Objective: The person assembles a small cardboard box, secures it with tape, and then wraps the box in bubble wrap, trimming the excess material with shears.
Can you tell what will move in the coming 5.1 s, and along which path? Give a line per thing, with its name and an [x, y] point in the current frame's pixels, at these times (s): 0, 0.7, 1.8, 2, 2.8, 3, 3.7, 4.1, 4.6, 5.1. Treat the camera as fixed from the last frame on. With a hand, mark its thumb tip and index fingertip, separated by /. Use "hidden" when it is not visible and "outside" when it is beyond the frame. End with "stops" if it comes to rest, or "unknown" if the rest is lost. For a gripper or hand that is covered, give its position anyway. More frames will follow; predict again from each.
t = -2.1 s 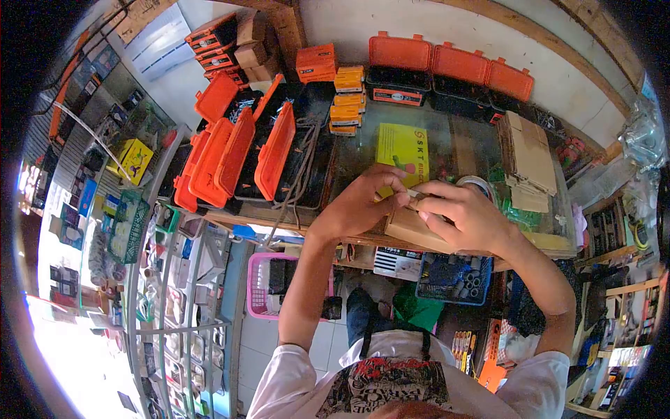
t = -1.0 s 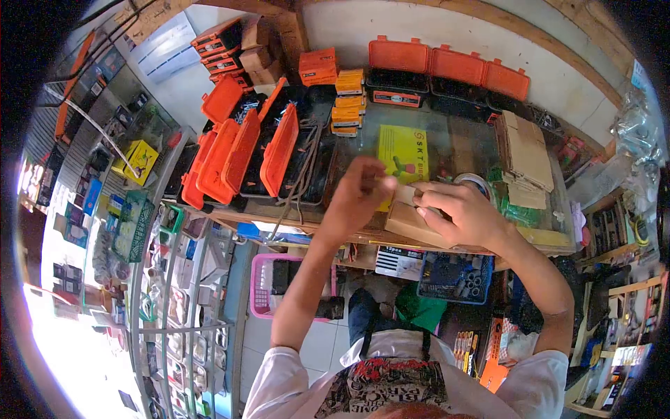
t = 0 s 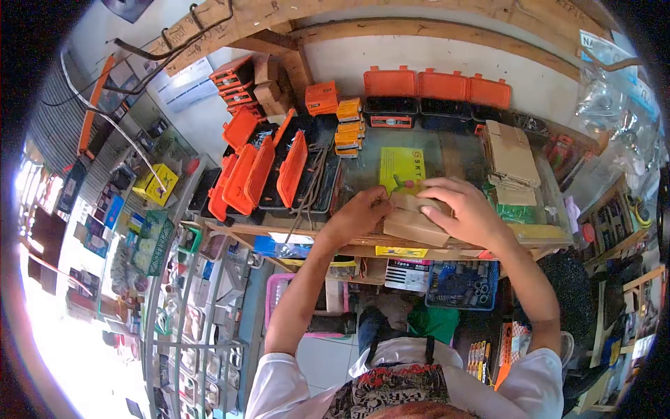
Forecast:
left hand: [390, 206]/[387, 207] [389, 203]/[392, 196] [376, 200]/[378, 185] [375, 199]/[376, 185] [371, 192]/[381, 184] [381, 198]/[384, 188] [383, 200]/[386, 191] [381, 199]/[380, 195] stops
right hand: [428, 211]/[426, 197] [448, 248]/[456, 225] [431, 220]/[445, 193] [430, 224]/[444, 195] [432, 223]/[440, 198] [432, 223]/[439, 198] [432, 224]/[446, 196] stops

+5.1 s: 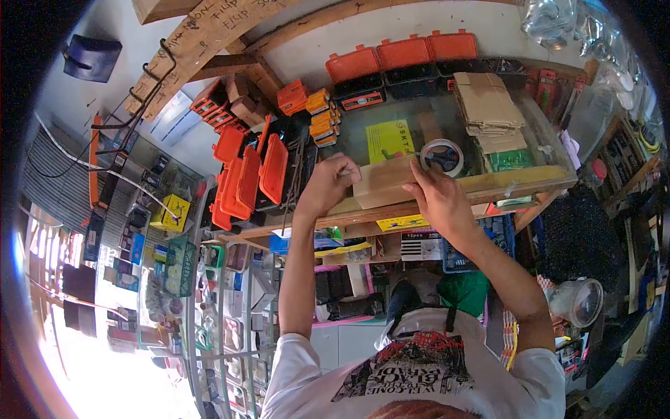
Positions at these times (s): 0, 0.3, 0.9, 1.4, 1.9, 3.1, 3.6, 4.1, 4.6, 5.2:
roll of clear tape: [442, 158] [442, 158] [442, 158] [442, 158] [442, 158] [432, 213] [427, 258] [421, 330] [415, 341] [374, 351]
dark-handled scissors: [441, 157] [441, 157] [441, 157] [441, 157] [441, 157] [441, 157] [441, 157] [441, 157] [439, 158] [455, 305]
left hand: [355, 178]/[353, 175] [362, 179]/[366, 165] [365, 176]/[374, 139] [348, 171]/[346, 154] [353, 174]/[348, 156] [405, 240]/[393, 211] [418, 269]/[415, 262] [422, 324]/[424, 314] [409, 326]/[405, 320] [371, 325]/[366, 321]
right hand: [410, 186]/[414, 159] [410, 187]/[413, 160] [410, 188]/[412, 162] [408, 189]/[415, 159] [421, 188]/[427, 158] [442, 244]/[445, 232] [418, 287]/[427, 275] [441, 341]/[436, 331] [453, 158]/[449, 145] [449, 317]/[439, 287]

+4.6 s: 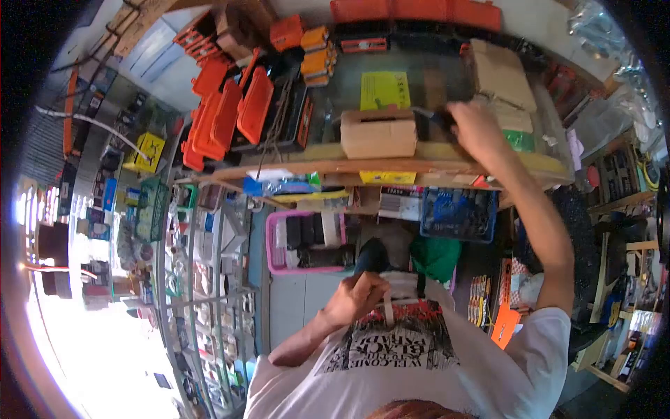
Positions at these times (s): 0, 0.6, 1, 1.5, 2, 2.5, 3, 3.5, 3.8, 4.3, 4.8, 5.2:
roll of clear tape: [388, 308] [342, 314] [321, 326] [308, 326] [312, 326] [326, 311] [295, 313] [260, 296] [235, 302] [241, 297] [236, 308] [224, 320]
dark-handled scissors: [440, 118] [439, 280] [365, 320] [355, 324] [356, 319] [363, 321] [435, 212] [447, 132] [447, 138] stops
left hand: [384, 291]/[381, 285] [345, 286]/[340, 281] [329, 296]/[324, 288] [320, 295]/[315, 286] [318, 287]/[315, 281] [332, 329]/[319, 281] [315, 335]/[272, 296] [304, 317]/[267, 336] [286, 320]/[213, 306] [299, 324]/[215, 289] [294, 328]/[194, 338] [291, 336]/[190, 353]
right hand: [456, 123]/[453, 108] [430, 291]/[423, 257] [375, 344]/[371, 314] [366, 341]/[364, 324] [369, 330]/[359, 316] [372, 332]/[362, 318] [441, 230]/[446, 213] [449, 137]/[456, 125] [306, 322]/[285, 276] [281, 320]/[256, 310] [270, 324]/[260, 324] [260, 338]/[242, 347]

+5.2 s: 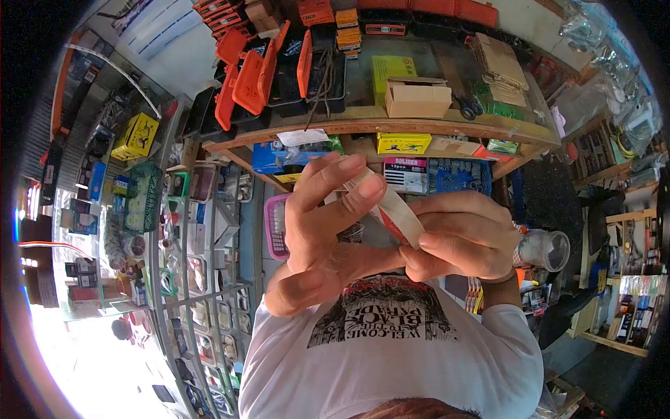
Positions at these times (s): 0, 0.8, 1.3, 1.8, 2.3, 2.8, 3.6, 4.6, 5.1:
roll of clear tape: [388, 208] [382, 220] [377, 198] [385, 182] [412, 167] [464, 124] [490, 109] [491, 101] [491, 101]
left hand: [415, 245]/[339, 273] [414, 261]/[332, 283] [416, 225]/[328, 213] [410, 211]/[334, 156] [416, 213]/[364, 119] [442, 161]/[414, 131] [412, 158]/[414, 154] [430, 124]/[423, 97] [382, 93]/[387, 72]
right hand: [400, 244]/[419, 232] [387, 264]/[417, 247] [403, 221]/[413, 210] [409, 259]/[424, 241] [420, 219]/[425, 197] [477, 155]/[477, 142] [506, 126]/[503, 117] [453, 120]/[464, 113] [421, 83]/[422, 57]

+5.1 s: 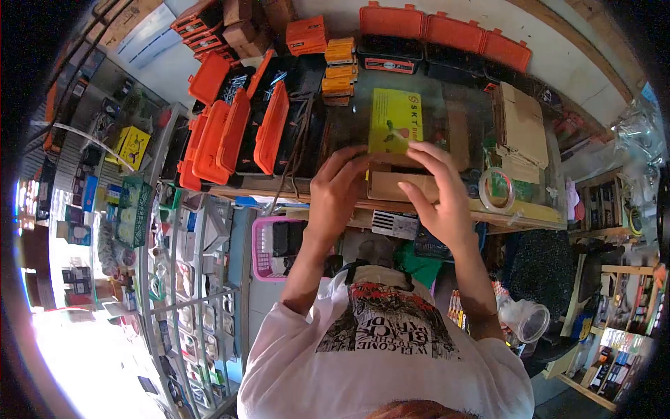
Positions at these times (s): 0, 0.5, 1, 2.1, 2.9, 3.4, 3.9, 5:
short strip of clear tape: hidden hidden hidden [474, 154] [451, 182] [449, 181] [445, 180] [440, 178]
left hand: [361, 176]/[369, 153] [346, 186]/[344, 179] [337, 213]/[339, 194] [435, 200]/[439, 165] [428, 202]/[428, 171] [429, 201]/[432, 175] [427, 203]/[430, 177] [428, 201]/[429, 171]
right hand: [407, 182]/[415, 149] [402, 184]/[407, 156] [402, 184]/[404, 161] [493, 167]/[493, 151] [464, 178]/[455, 163] [457, 173]/[450, 159] [449, 177]/[451, 155] [445, 175]/[447, 158]

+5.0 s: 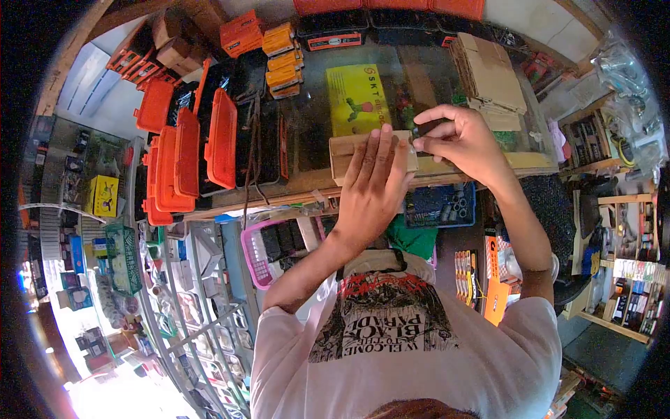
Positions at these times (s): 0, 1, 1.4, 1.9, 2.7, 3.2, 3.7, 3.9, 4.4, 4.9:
short strip of clear tape: [414, 147] [415, 151] [412, 150] [406, 149] [396, 159] [394, 160] [392, 160] [391, 160] [389, 159] [389, 144]
left hand: [406, 174]/[400, 142] [406, 175]/[400, 149] [400, 176]/[400, 147] [387, 179]/[393, 146] [370, 189]/[387, 151] [366, 188]/[376, 160] [364, 188]/[372, 161] [364, 188]/[371, 158] [370, 192]/[375, 155] [369, 175]/[372, 140]
right hand: [417, 143]/[416, 123] [414, 151]/[433, 148] [416, 151]/[427, 150] [410, 145]/[418, 161] [410, 166]/[407, 160] [413, 167]/[413, 157] [402, 155]/[406, 156] [401, 150]/[407, 152] [393, 152]/[404, 159] [423, 147]/[421, 144]

